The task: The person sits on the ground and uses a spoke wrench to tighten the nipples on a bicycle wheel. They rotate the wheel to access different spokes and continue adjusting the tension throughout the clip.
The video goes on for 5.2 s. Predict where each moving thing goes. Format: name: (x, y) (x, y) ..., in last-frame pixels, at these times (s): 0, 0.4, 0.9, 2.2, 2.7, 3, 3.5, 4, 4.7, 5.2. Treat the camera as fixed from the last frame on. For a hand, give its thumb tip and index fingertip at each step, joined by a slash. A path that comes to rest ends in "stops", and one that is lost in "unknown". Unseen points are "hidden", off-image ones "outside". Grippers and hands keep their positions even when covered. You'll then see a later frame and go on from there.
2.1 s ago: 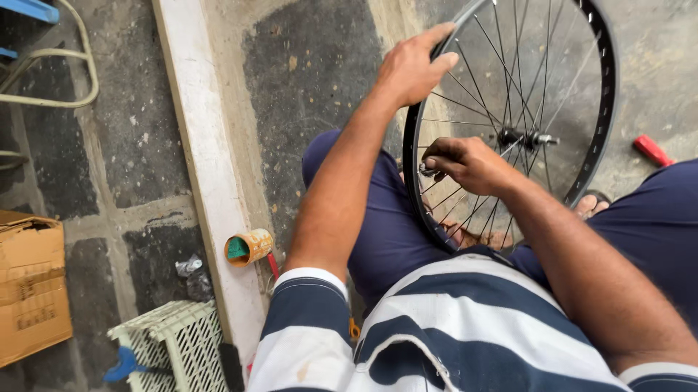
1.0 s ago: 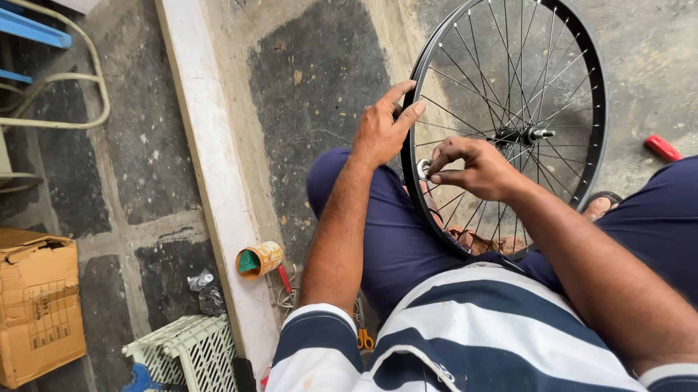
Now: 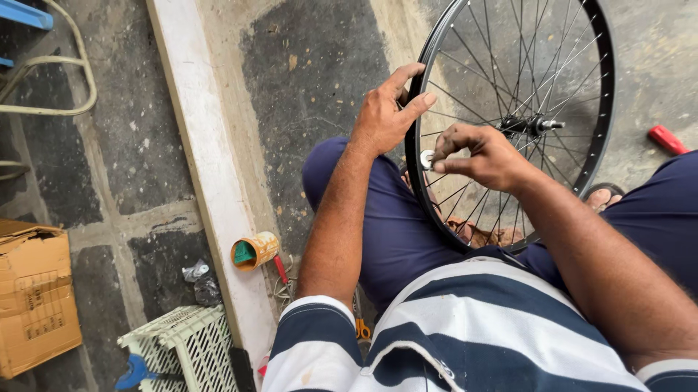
left hand: (435, 95)/(421, 64) (433, 96)/(421, 68) (434, 93)/(421, 62) (418, 86)/(409, 61) stops
right hand: (432, 176)/(430, 156) (433, 170)/(436, 157) (427, 171)/(423, 147) (433, 156)/(423, 149) (428, 167)/(427, 155) stops

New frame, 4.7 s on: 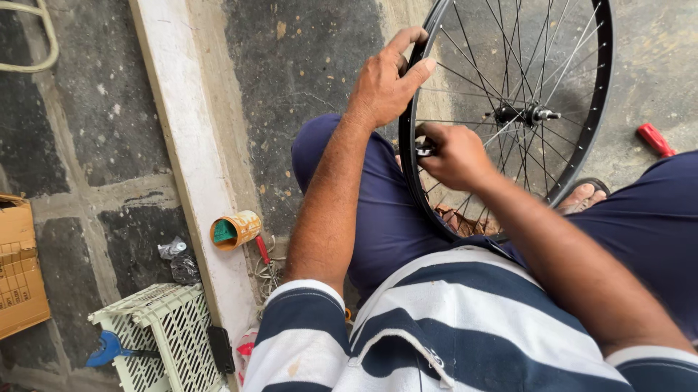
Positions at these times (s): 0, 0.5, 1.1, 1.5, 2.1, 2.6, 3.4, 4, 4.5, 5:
small silver spoke wrench: (424, 148) (420, 145) (425, 154) (434, 138) (424, 137) (423, 129) (427, 137) (423, 136) (423, 133) (423, 129)
right hand: (421, 161)/(417, 139) (425, 157)/(426, 141) (419, 163)/(421, 146) (437, 156)/(440, 140) (420, 146)/(421, 124) (422, 151)/(425, 125) (422, 148)/(425, 128) (427, 145)/(428, 129) (419, 148)/(417, 125) (428, 136)/(423, 122)

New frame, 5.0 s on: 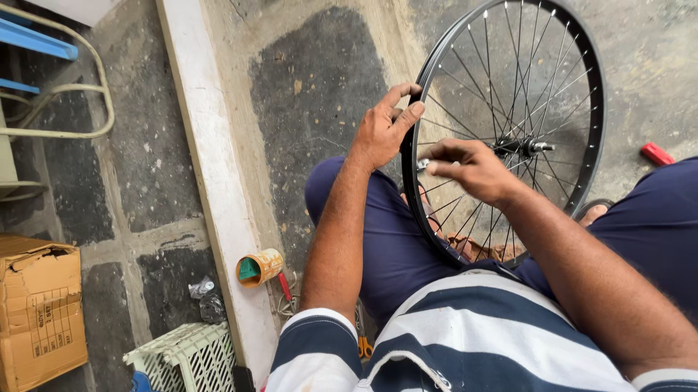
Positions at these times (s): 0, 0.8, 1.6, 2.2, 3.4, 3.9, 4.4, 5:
black spoked bicycle wheel: (507, 138) (507, 142) (510, 140) (507, 136) (507, 140) (501, 142) (514, 177) (491, 138)
small silver spoke wrench: (424, 164) (427, 171) (422, 162) (425, 169) (428, 169) (425, 169) (455, 182) (466, 126)
left hand: (421, 104)/(416, 88) (436, 86)/(427, 60) (419, 116)/(413, 91) (419, 112)/(416, 90) (423, 111)/(419, 90) (424, 115)/(419, 92) (460, 122)/(457, 105) (452, 106)/(429, 82)
right hand: (429, 170)/(424, 158) (421, 180)/(419, 162) (425, 165)/(422, 158) (428, 179)/(429, 165) (423, 180)/(422, 159) (427, 182)/(431, 165) (444, 187)/(449, 170) (464, 144)/(470, 131)

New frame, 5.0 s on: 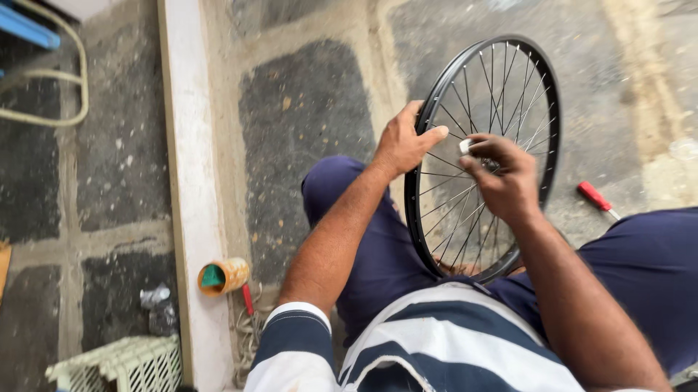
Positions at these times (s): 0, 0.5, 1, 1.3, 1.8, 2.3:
black spoked bicycle wheel: (485, 161) (486, 125) (491, 93) (498, 145) (494, 162) (491, 163)
small silver spoke wrench: (466, 147) outside (602, 128) (508, 127) (434, 168) (419, 189)
left hand: (455, 129)/(434, 107) (474, 113)/(503, 98) (452, 121)/(446, 85) (416, 128)/(430, 120) (404, 151)/(422, 145) (412, 126)/(415, 129)
right hand: (463, 164)/(468, 152) (684, 175)/outside (591, 148)/(606, 145) (497, 146)/(512, 129) (427, 181)/(433, 171) (422, 197)/(421, 187)

